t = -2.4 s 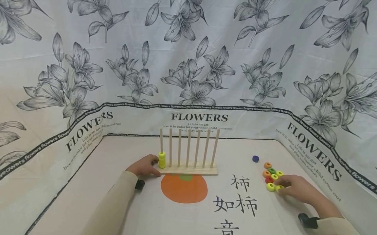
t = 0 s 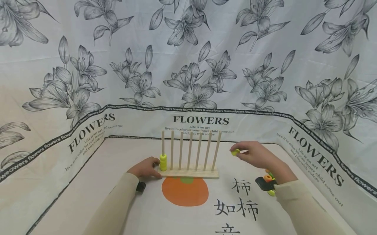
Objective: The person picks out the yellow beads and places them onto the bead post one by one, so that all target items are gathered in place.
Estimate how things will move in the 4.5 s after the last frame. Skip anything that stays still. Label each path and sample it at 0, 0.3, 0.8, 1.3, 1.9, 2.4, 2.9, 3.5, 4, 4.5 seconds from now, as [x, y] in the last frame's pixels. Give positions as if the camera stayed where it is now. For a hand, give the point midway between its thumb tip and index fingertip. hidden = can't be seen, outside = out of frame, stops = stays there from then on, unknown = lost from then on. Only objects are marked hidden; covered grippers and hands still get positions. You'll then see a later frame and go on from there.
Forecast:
yellow bead: [235, 152] [229, 148] [223, 142] [214, 136] [200, 130] [191, 128] [183, 126] [173, 125] [166, 127] [163, 129]
right hand: [239, 153] [232, 149] [226, 144] [217, 137] [203, 130] [196, 128] [187, 126] [178, 125] [171, 126] [168, 128]

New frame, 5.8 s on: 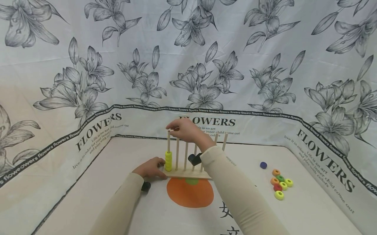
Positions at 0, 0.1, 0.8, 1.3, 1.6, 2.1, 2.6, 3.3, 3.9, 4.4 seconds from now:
right hand: [175, 130] [175, 130] [190, 129] [208, 129] [218, 130] [235, 136] [251, 146] [268, 166] [276, 178] [279, 187]

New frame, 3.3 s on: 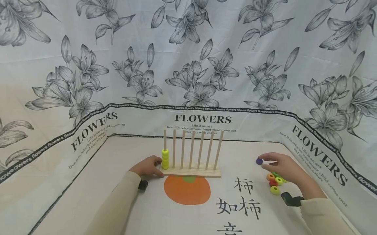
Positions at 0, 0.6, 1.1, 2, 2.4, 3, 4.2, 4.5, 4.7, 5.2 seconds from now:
yellow bead: [275, 190] [275, 190] [275, 190] [274, 191] [273, 191] [266, 181] [248, 159] [245, 156] [242, 152] [233, 145]
right hand: [264, 162] [271, 174] [274, 183] [276, 191] [274, 190] [268, 181] [249, 161] [246, 155] [244, 153] [237, 145]

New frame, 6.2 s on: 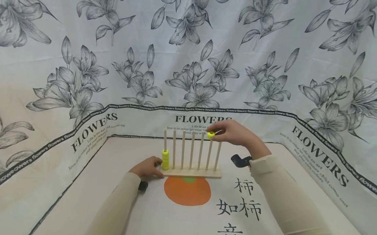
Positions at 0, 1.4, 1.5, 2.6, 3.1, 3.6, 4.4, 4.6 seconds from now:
yellow bead: [211, 135] [182, 125] [180, 125] [165, 127] [165, 130] [165, 131] [165, 149] [165, 149]
right hand: [215, 135] [187, 126] [185, 125] [170, 127] [169, 130] [170, 130] [181, 127] [191, 124]

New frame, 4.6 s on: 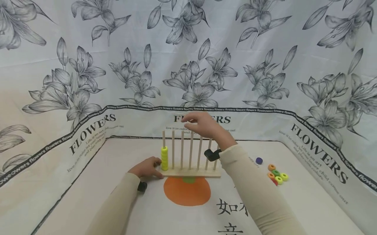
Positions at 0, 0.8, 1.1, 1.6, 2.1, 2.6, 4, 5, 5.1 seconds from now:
right hand: [189, 124] [221, 124] [229, 127] [242, 135] [255, 144] [267, 152] [282, 178] [283, 181] [283, 182]

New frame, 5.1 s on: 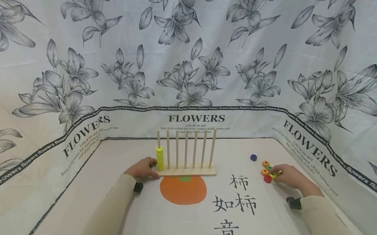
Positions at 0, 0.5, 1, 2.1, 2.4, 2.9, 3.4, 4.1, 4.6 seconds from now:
yellow bead: [272, 176] [272, 175] [273, 173] [249, 159] [243, 155] [232, 148] [225, 144] [212, 137] [198, 132]
right hand: [276, 177] [276, 177] [276, 174] [250, 160] [244, 156] [236, 150] [229, 145] [216, 139] [203, 133]

